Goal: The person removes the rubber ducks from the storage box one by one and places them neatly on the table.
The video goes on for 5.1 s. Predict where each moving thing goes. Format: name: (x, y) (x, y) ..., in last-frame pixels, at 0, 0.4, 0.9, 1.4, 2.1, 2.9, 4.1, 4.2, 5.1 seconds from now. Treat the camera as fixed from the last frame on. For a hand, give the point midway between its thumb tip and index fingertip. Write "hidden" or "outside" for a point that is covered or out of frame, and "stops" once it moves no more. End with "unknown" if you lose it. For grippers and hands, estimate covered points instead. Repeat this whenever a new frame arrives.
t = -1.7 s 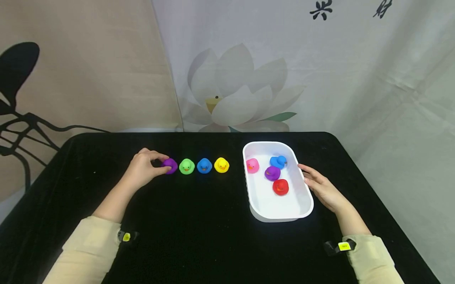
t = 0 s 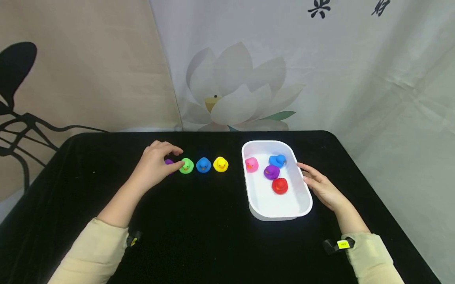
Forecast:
red rubber duck: (279, 185) (279, 185) (279, 185) (279, 185) (279, 185) (280, 186) (281, 173) (279, 172) (250, 167)
left hand: (180, 158) (214, 167) (253, 181) (272, 184) (280, 181) (279, 185) (280, 173) (279, 171) (248, 167)

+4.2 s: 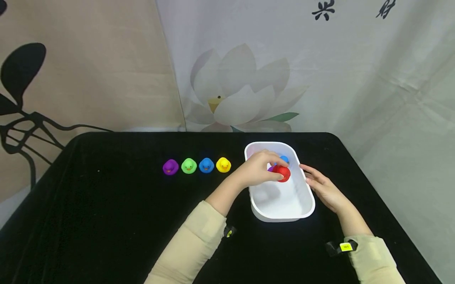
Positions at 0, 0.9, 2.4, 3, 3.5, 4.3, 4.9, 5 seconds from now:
red rubber duck: (282, 173) (252, 168) (176, 158) (158, 158) (152, 161) (151, 166) stops
left hand: (281, 172) (251, 167) (172, 156) (152, 155) (146, 157) stops

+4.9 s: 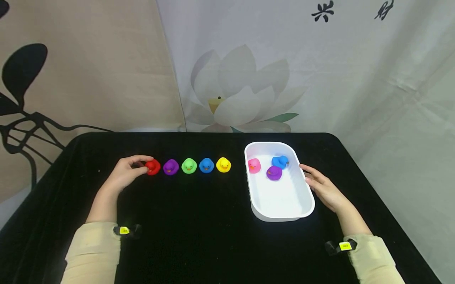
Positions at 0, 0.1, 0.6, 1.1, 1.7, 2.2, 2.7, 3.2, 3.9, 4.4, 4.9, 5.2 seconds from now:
purple rubber duck: (274, 173) (274, 173) (274, 173) (274, 173) (274, 173) (274, 173) (274, 173) (275, 173) (274, 173) (274, 170) (275, 165) (271, 164)
left hand: (146, 161) (146, 160) (161, 146) (198, 160) (241, 176) (262, 176) (269, 173) (272, 170) (271, 172) (272, 170) (273, 165) (268, 164)

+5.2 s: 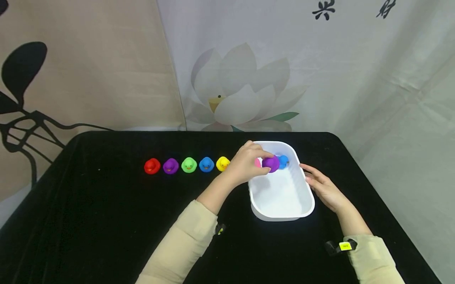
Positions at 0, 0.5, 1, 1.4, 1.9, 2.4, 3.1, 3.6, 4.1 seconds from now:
purple rubber duck: (271, 163) (253, 161) (228, 160) (203, 157) (168, 150) (147, 148) (134, 156) (133, 163) (134, 166)
left hand: (268, 163) (250, 162) (225, 159) (199, 158) (163, 151) (140, 145) (128, 151) (126, 157) (128, 161)

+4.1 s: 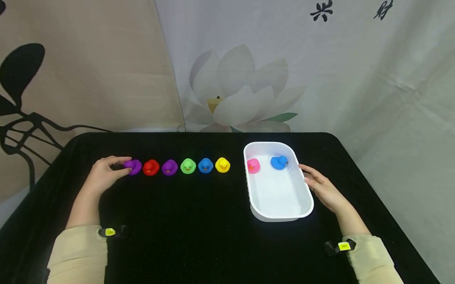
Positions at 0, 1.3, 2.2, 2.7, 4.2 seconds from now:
left hand: (127, 163) (142, 143) (222, 165) (242, 162) (251, 163)

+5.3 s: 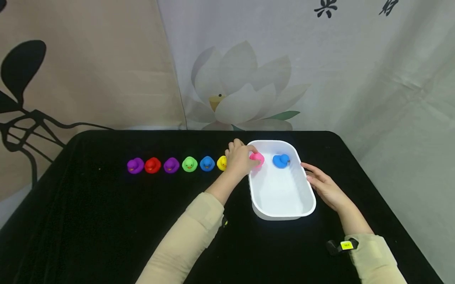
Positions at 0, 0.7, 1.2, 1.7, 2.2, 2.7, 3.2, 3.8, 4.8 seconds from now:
pink rubber duck: (257, 161) (257, 147) (242, 146) (219, 147) (192, 151) (166, 154) (138, 149) (118, 155) (112, 165)
left hand: (255, 156) (253, 147) (239, 144) (215, 145) (188, 150) (162, 152) (132, 147) (113, 150) (106, 159)

